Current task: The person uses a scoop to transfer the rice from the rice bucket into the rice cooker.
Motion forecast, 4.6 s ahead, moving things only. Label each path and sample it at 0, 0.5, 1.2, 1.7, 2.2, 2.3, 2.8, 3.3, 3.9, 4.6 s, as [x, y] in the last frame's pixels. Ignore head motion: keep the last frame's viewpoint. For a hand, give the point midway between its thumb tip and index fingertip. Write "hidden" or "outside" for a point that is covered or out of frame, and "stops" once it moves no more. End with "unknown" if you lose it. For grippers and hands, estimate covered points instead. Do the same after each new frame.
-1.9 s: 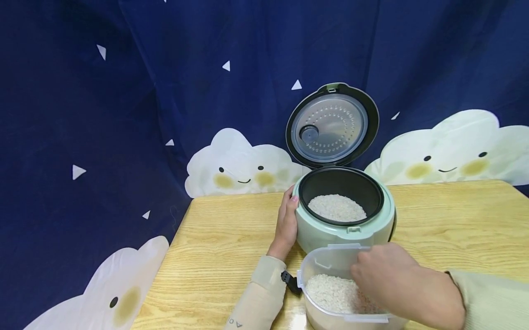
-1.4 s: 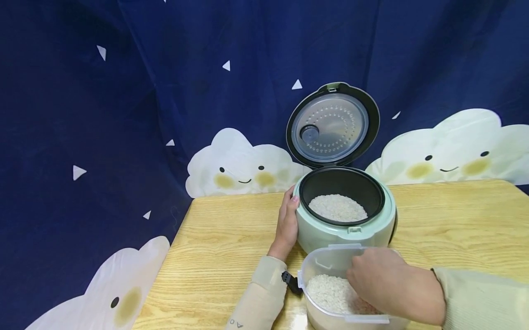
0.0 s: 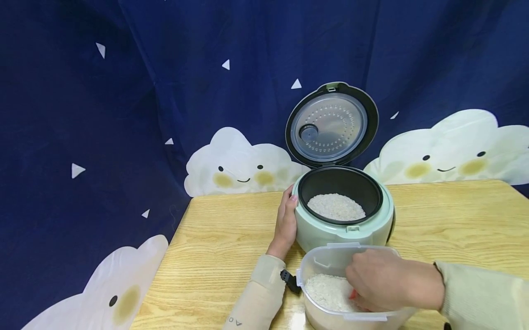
pink plastic rice scoop: [355, 298] [350, 297] [342, 297] [336, 296] [331, 293] [331, 292] [330, 293] [329, 293] [329, 291] [334, 295]
right hand: [364, 293] [360, 292] [346, 300] [339, 298] [339, 294] [340, 293] [339, 293] [342, 287] [346, 289] [349, 298]

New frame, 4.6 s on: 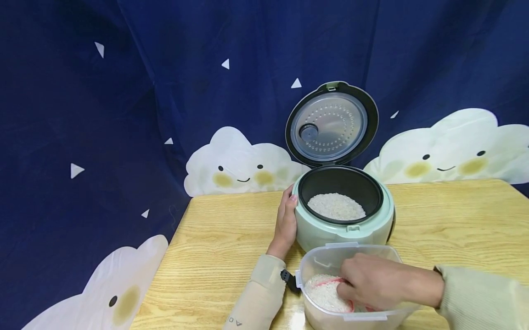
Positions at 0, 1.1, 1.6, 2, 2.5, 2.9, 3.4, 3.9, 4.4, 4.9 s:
pink plastic rice scoop: [335, 294] [332, 284] [334, 281] [334, 277] [339, 273] [343, 270] [346, 268] [346, 264] [352, 254] [360, 221]
right hand: [350, 298] [351, 283] [353, 278] [354, 273] [359, 270] [366, 271] [369, 268] [367, 266] [378, 257] [384, 228]

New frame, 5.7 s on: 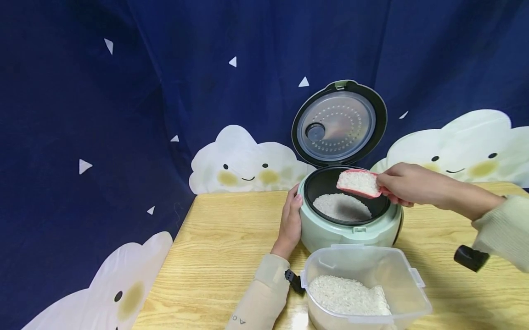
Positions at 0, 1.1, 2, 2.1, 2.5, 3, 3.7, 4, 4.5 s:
pink plastic rice scoop: [361, 183] [359, 184] [359, 181] [359, 182] [354, 194] [355, 228] [362, 274] [353, 282] [339, 283]
right hand: [384, 191] [381, 185] [382, 188] [381, 190] [379, 205] [378, 240] [385, 279] [373, 287] [358, 291]

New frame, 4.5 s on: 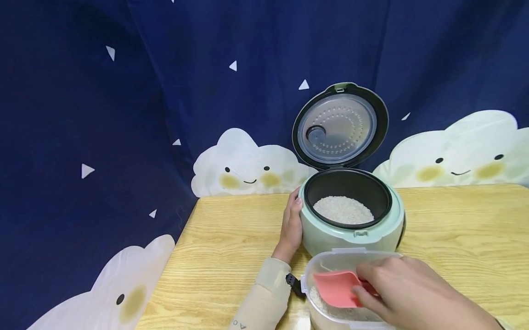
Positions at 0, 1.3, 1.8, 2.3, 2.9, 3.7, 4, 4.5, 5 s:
pink plastic rice scoop: [340, 288] [348, 291] [359, 294] [356, 300] [354, 300] [351, 299] [347, 299] stops
right hand: [359, 296] [366, 293] [379, 294] [369, 295] [368, 295] [366, 296] [362, 298] [354, 302] [355, 304]

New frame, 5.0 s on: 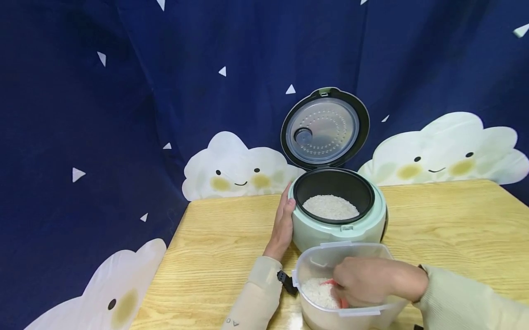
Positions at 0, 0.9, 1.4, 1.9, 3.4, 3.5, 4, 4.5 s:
pink plastic rice scoop: [334, 293] [334, 293] [335, 293] [333, 293] [326, 291] [326, 291] [325, 288] [325, 284]
right hand: [343, 295] [344, 297] [342, 295] [341, 295] [340, 295] [340, 294] [342, 290] [345, 283]

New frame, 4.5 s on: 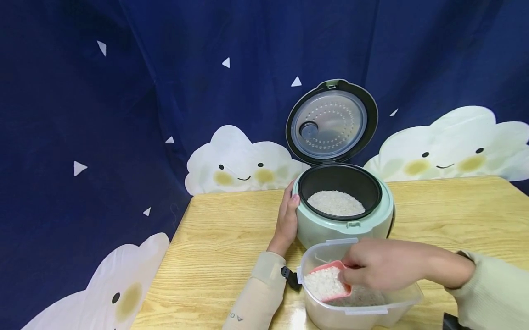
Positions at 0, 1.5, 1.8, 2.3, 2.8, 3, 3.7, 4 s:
pink plastic rice scoop: [331, 281] [347, 262] [351, 253] [357, 221] [357, 191] [357, 187] [359, 179] [360, 177]
right hand: [352, 281] [371, 265] [380, 258] [384, 233] [377, 202] [375, 196] [378, 187] [380, 185]

